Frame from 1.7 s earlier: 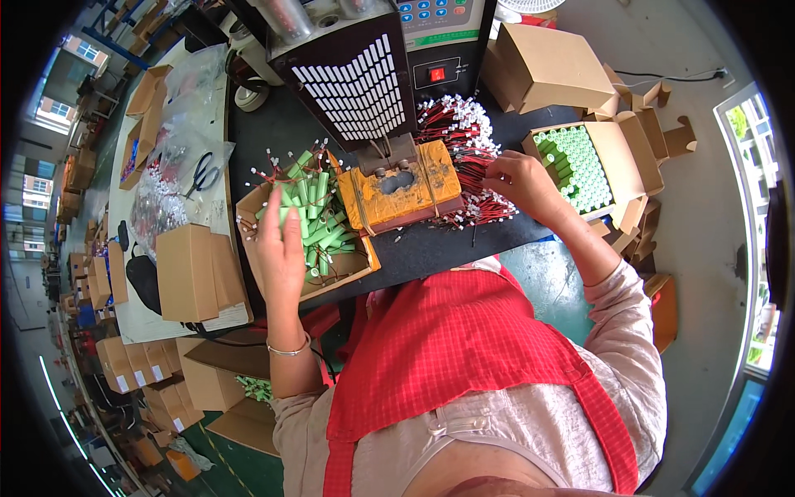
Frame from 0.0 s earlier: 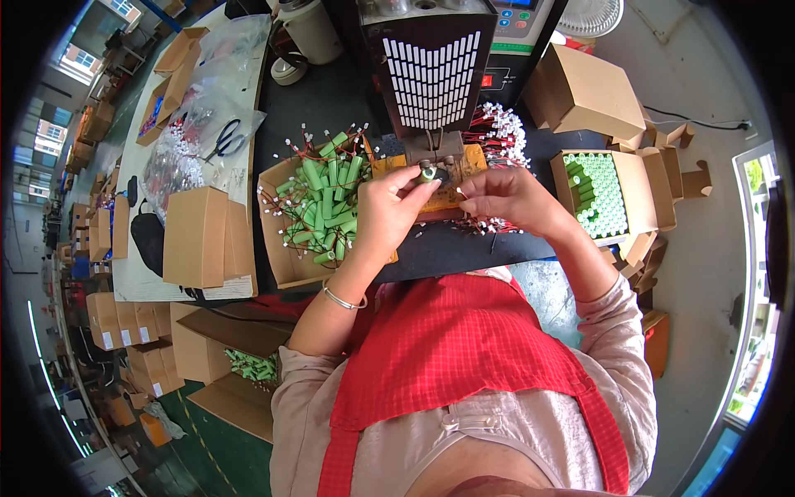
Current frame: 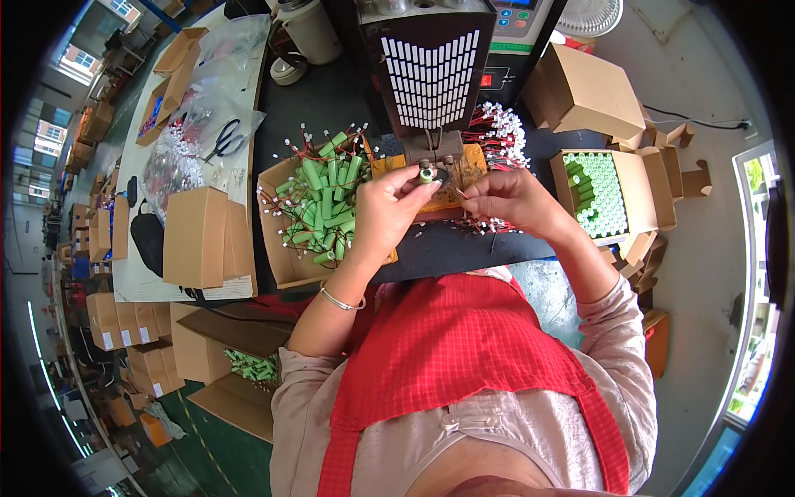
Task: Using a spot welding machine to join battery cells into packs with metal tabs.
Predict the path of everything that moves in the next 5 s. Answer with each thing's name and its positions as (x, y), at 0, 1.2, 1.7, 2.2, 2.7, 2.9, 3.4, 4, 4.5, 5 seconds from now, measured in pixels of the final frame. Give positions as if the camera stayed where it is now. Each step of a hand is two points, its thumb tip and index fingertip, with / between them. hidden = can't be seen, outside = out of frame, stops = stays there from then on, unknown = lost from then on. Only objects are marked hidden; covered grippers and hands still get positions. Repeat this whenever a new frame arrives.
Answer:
green battery cell: (426, 175) (436, 169) (419, 190) (424, 208) (423, 179) (429, 174) (432, 173) (439, 170) hidden hidden
red and black wire with white connector: (462, 194) (447, 174) (458, 189) (454, 189) (449, 189) (445, 184) (449, 182) (454, 180) hidden hidden
left hand: (432, 185)/(431, 172) (430, 180)/(429, 164) (421, 197)/(417, 175) (419, 227)/(428, 197) (425, 192)/(422, 172) (429, 186)/(426, 168) (431, 182)/(431, 168) (435, 180)/(433, 171) (350, 193)/(322, 160) (389, 216)/(389, 200)
right hand: (468, 199)/(464, 198) (449, 178)/(449, 184) (457, 215)/(447, 193) (453, 213)/(444, 194) (461, 196)/(457, 195) (457, 191)/(457, 193) (459, 192)/(464, 192) (464, 191)/(466, 188) (577, 189)/(580, 167) (572, 178)/(566, 158)

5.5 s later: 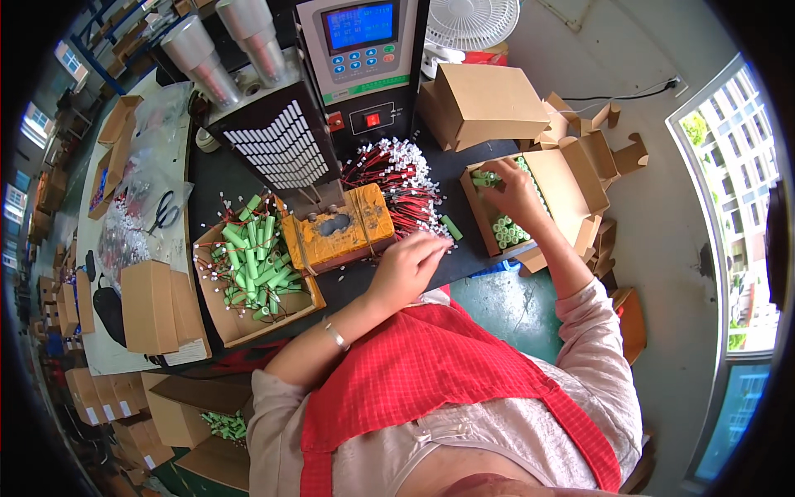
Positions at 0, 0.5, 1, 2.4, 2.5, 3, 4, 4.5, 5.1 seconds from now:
bunch of green battery cells: hidden (458, 234) (424, 332) (377, 311) (383, 318) (400, 319) (396, 320) (391, 335) (320, 260)
green battery cell: hidden (464, 300) hidden (415, 313) (427, 316) (412, 320) hidden hidden hidden
red and black wire with white connector: hidden hidden hidden hidden hidden hidden (438, 221) (462, 198) (436, 214)
left hand: (442, 255)/(448, 236) (471, 241)/(478, 228) (433, 343)/(442, 334) (391, 313)/(392, 308) (395, 318)/(399, 311) (410, 321)/(416, 315) (412, 317)/(419, 310) (409, 345)/(410, 336) (343, 258)/(340, 241)
right hand: (489, 190)/(485, 170) (466, 196)/(461, 187) (454, 245)/(456, 239) (423, 320)/(422, 312) (430, 325)/(430, 316) (459, 242)/(459, 232) (444, 226)/(439, 216) (465, 205)/(468, 201) (437, 220)/(444, 220)

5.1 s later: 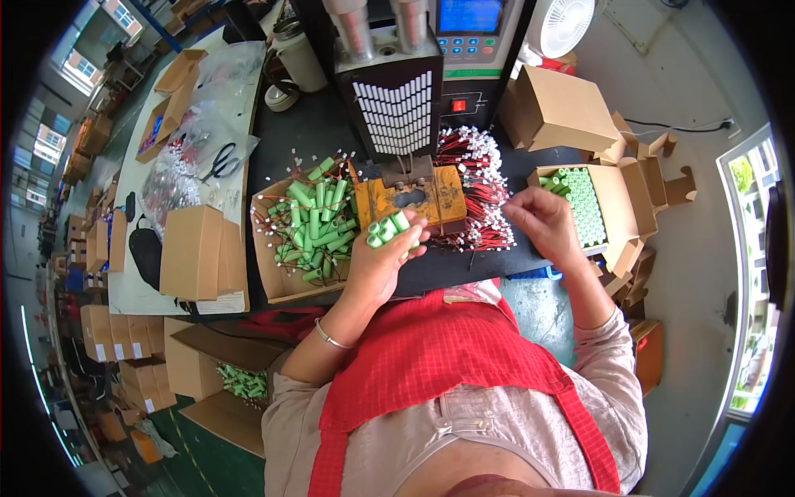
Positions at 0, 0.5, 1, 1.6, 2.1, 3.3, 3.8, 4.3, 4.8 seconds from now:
bunch of green battery cells: (390, 230) (402, 227) (402, 203) (381, 211) (393, 206) (385, 212) (399, 203) (399, 204) (374, 206)
red and black wire with white connector: (507, 205) (439, 227) (424, 194) (435, 208) (421, 195) hidden hidden hidden hidden
red and black wire with white connector: hidden hidden hidden hidden hidden (486, 195) (428, 185) (430, 198) (430, 217)
left hand: (414, 231)/(412, 214) (429, 227)/(424, 212) (413, 205)/(407, 191) (406, 222)/(403, 202) (410, 206)/(399, 193) (404, 214)/(397, 196) (415, 205)/(408, 193) (411, 204)/(404, 190) (403, 209)/(400, 198)
right hand: (507, 211)/(513, 212) (449, 228)/(445, 230) (432, 200)/(433, 206) (447, 212)/(444, 215) (431, 198)/(430, 206) (483, 199)/(484, 196) (436, 185)/(433, 188) (440, 204)/(442, 192) (437, 227)/(432, 224)

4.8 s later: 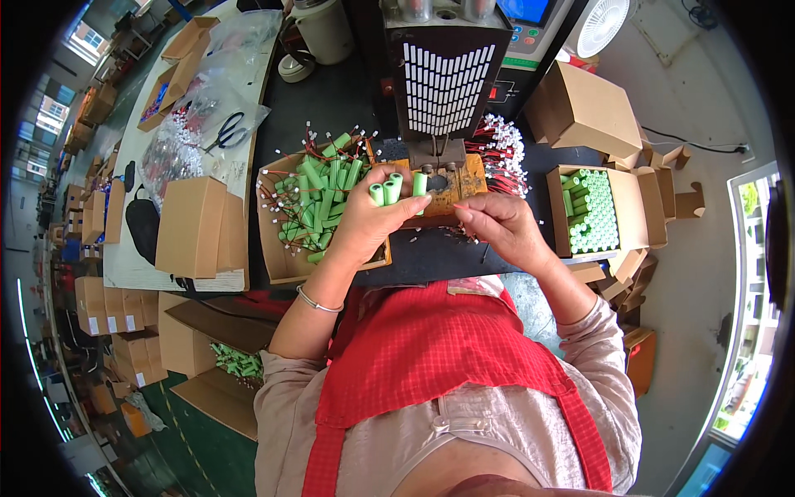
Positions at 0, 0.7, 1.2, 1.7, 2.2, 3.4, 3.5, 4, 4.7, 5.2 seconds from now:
bunch of green battery cells: (394, 190) (411, 186) (275, 200) (383, 208) (435, 208) (400, 192) (400, 194) (393, 195) (388, 184) (404, 184)
red and black wire with white connector: (452, 206) (438, 192) hidden hidden hidden hidden hidden hidden hidden hidden
red and black wire with white connector: hidden hidden (530, 183) (534, 167) (471, 222) (458, 207) (458, 206) (459, 207) (444, 215) (436, 198)
left hand: (425, 195)/(422, 184) (428, 186)/(424, 175) (295, 190)/(292, 176) (411, 210)/(410, 188) (460, 213)/(457, 194) (425, 200)/(419, 185) (426, 204)/(423, 178) (418, 199)/(412, 181) (415, 184)/(411, 169) (424, 185)/(423, 176)
right hand: (460, 218)/(453, 214) (450, 182)/(438, 196) (533, 185)/(530, 179) (545, 182)/(548, 180) (485, 230)/(482, 225) (467, 198)/(462, 184) (471, 193)/(465, 178) (465, 214)/(458, 211) (456, 240)/(456, 203) (452, 206)/(458, 196)

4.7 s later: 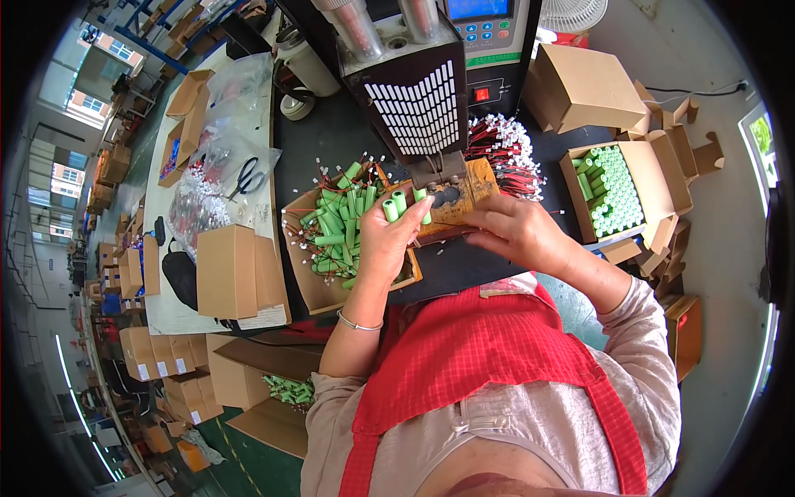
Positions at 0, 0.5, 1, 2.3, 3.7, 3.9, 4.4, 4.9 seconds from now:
bunch of green battery cells: (402, 205) (419, 201) (427, 202) (342, 236) (438, 199) (436, 199) (425, 205) (432, 202)
red and black wire with white connector: (460, 225) (451, 209) (460, 196) hidden hidden hidden hidden hidden
red and black wire with white connector: hidden hidden hidden hidden (488, 199) (481, 198) (462, 205) (460, 193)
left hand: (428, 200)/(422, 186) (437, 199)/(436, 189) (442, 202)/(435, 196) (356, 233)/(349, 214) (453, 200)/(440, 198) (451, 198)/(439, 193) (443, 210)/(436, 195) (444, 200)/(435, 190)
right hand: (476, 247)/(469, 212) (468, 214)/(471, 204) (477, 204)/(473, 196) (558, 220)/(552, 211) (509, 210)/(510, 204) (506, 210)/(509, 204) (478, 208)/(478, 208) (472, 198)/(476, 203)

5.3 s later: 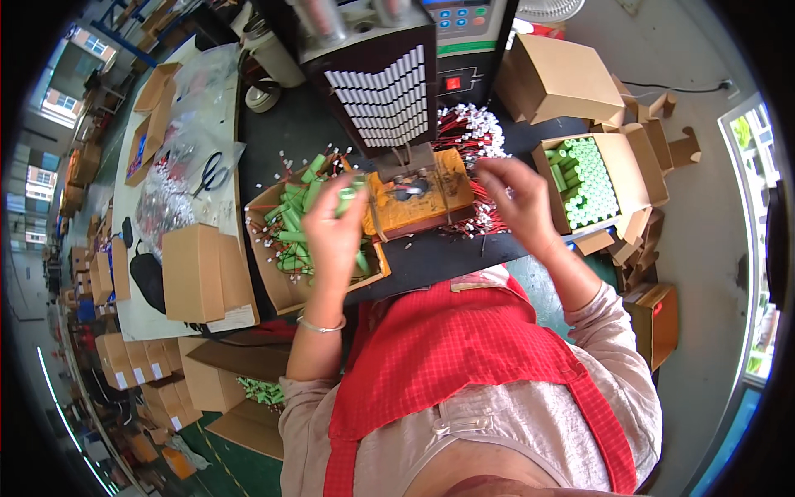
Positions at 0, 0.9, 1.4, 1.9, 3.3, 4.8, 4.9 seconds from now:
bunch of green battery cells: (349, 194) (412, 208) (420, 207) (394, 199) (408, 185) hidden hidden
red and black wire with white connector: hidden (520, 180) (450, 229) (431, 210) (425, 187) hidden hidden
left hand: (363, 193)/(353, 177) (429, 215)/(421, 189) (434, 215)/(431, 198) (412, 204)/(408, 187) (409, 197)/(401, 182) (362, 223)/(359, 213) (373, 225)/(372, 215)
right hand: (484, 178)/(484, 167) (529, 195)/(531, 189) (458, 246)/(452, 211) (459, 190)/(442, 193) (438, 193)/(438, 199) (549, 161)/(553, 150) (550, 158)/(554, 148)

